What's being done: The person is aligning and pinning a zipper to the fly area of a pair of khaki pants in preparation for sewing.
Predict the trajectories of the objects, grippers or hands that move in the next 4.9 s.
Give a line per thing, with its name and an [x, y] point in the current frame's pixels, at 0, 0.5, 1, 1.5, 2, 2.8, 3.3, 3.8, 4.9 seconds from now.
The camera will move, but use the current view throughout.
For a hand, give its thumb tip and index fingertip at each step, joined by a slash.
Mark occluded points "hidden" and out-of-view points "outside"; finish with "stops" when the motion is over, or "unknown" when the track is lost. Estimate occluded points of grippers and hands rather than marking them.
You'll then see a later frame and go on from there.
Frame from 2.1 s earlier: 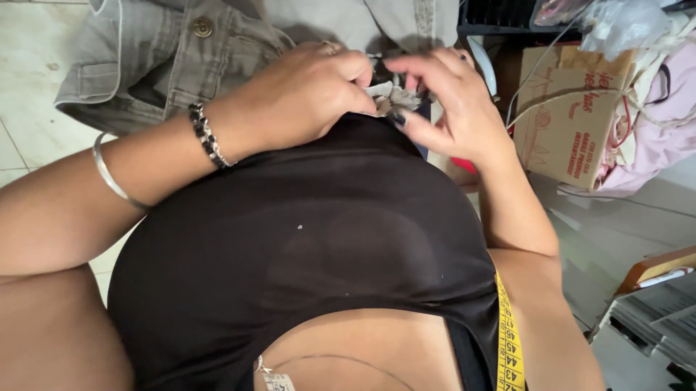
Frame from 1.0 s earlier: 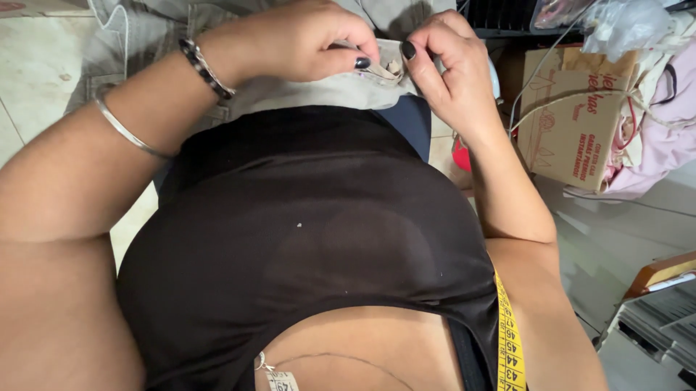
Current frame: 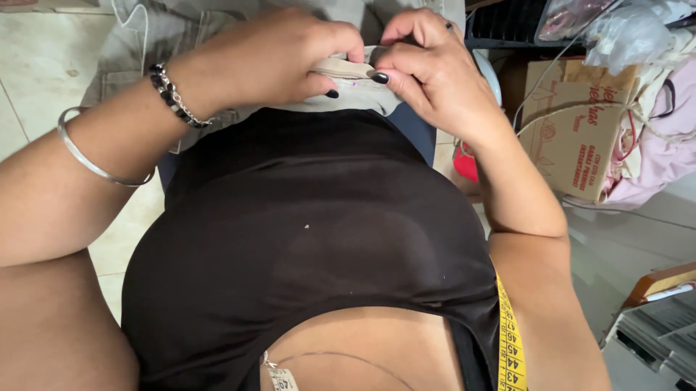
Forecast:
khaki pants: [277, 49] [279, 48] [273, 43] [271, 36] [269, 40] [263, 40] [267, 41] [274, 42] [271, 45]
beige zipper: [344, 70] [345, 74] [344, 78] [340, 66] [348, 80] [345, 92] [348, 72] [354, 83] [351, 89]
left hand: [330, 87]/[351, 65] [328, 94]/[345, 76] [343, 102]/[320, 85] [339, 89]/[333, 65] [354, 104]/[333, 86] [353, 115]/[334, 94] [354, 92]/[336, 86] [355, 94]/[330, 94] [355, 116]/[352, 95]
right hand: [381, 73]/[380, 71] [377, 63]/[378, 64] [369, 65]/[376, 67] [366, 63]/[377, 56] [376, 53]/[383, 64] [355, 69]/[381, 73] [382, 100]/[387, 61] [398, 86]/[387, 76] [384, 83]/[387, 83]

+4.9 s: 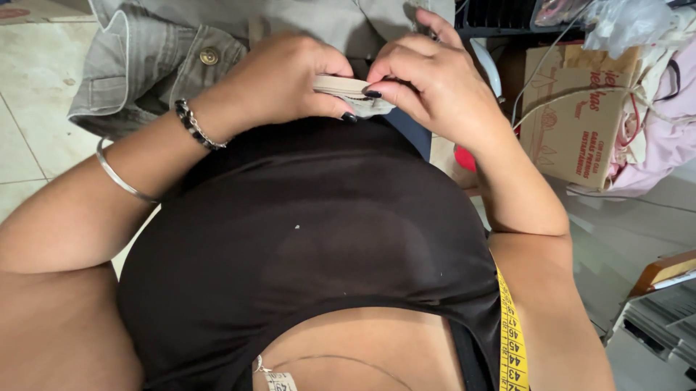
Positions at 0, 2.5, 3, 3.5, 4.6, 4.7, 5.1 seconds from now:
khaki pants: [256, 46] outside [251, 35] [247, 40] [235, 50] stops
beige zipper: [339, 87] [367, 65] [365, 58] [367, 59] [350, 50] [351, 52] [360, 63]
left hand: [345, 115]/[341, 93] [361, 77]/[365, 69] [363, 67]/[366, 57] [365, 68]/[365, 59] [357, 60]/[349, 67] [354, 62]/[353, 65] [367, 70]/[362, 76]

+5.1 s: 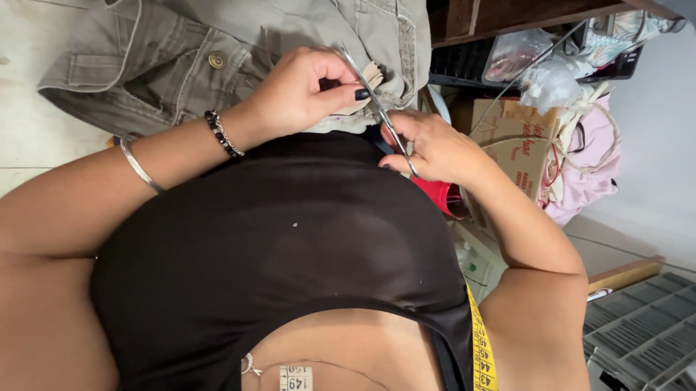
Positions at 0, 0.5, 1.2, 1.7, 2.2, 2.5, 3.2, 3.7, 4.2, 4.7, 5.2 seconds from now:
khaki pants: [248, 54] [251, 52] [257, 47] [272, 34] [270, 51] [273, 49] [288, 51] [282, 53] [280, 52] [279, 55] [274, 60]
beige zipper: [357, 85] [357, 90] [356, 95] [357, 100] [360, 96] [352, 105] [355, 106] [358, 104] [368, 108] [369, 109] [365, 116]
metal scissors: [382, 113] [383, 113] [399, 112] hidden hidden hidden hidden hidden hidden hidden hidden
left hand: [363, 91]/[356, 97] [361, 92]/[358, 96] [365, 98]/[363, 102] [361, 113]/[350, 115] [347, 96]/[335, 102] [338, 102]/[346, 108] [354, 115]/[356, 107] [356, 118]/[373, 84] [364, 115]/[335, 109] [356, 112]/[330, 96] [358, 114]/[337, 112]
right hand: [383, 165]/[395, 143] [388, 167]/[401, 146] [397, 163]/[416, 149] unknown

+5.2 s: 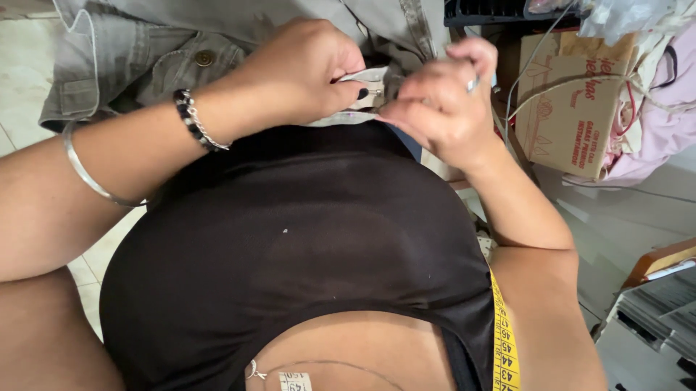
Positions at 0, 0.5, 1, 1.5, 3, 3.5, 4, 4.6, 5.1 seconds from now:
khaki pants: [248, 46] [247, 42] [246, 37] [245, 35] [262, 38] [252, 23] [256, 27] [249, 28] [247, 38]
beige zipper: [364, 91] [358, 84] [343, 78] [346, 77] [339, 55] [362, 68] [361, 75] [366, 78] [309, 50]
left hand: [357, 89]/[331, 93] [360, 93]/[328, 93] [324, 94]/[322, 90] [335, 91]/[328, 90] [325, 71]/[319, 40] [359, 81]/[352, 66] [359, 89]/[347, 82] [370, 88]/[345, 78] [235, 77]/[232, 49]
right hand: [381, 106]/[382, 108] [378, 98]/[383, 75] [368, 92]/[365, 66] [365, 94]/[362, 69] [384, 76]/[380, 40] [400, 99]/[417, 53] [395, 88]/[412, 65] [375, 102]/[385, 28] [386, 81]/[373, 47]

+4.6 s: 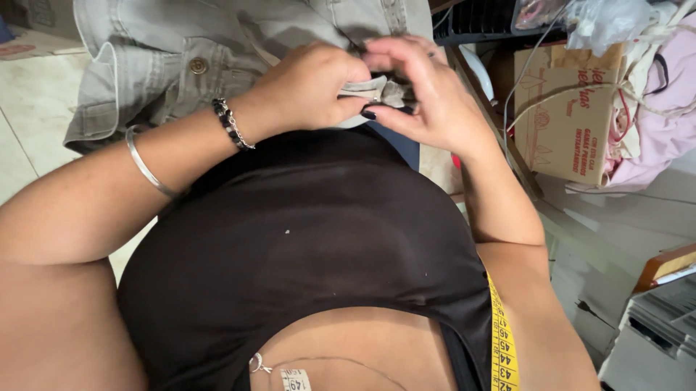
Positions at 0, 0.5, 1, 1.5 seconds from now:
khaki pants: [250, 52] [249, 61] [248, 54] [232, 62]
beige zipper: [359, 93] [306, 70] [290, 64] [278, 73]
left hand: [364, 102]/[341, 95] [238, 97]/[236, 72] [218, 87]/[212, 47] [227, 101]/[200, 59]
right hand: [367, 114]/[373, 48] [378, 96]/[365, 65] [371, 97]/[362, 69] [353, 95]/[342, 59]

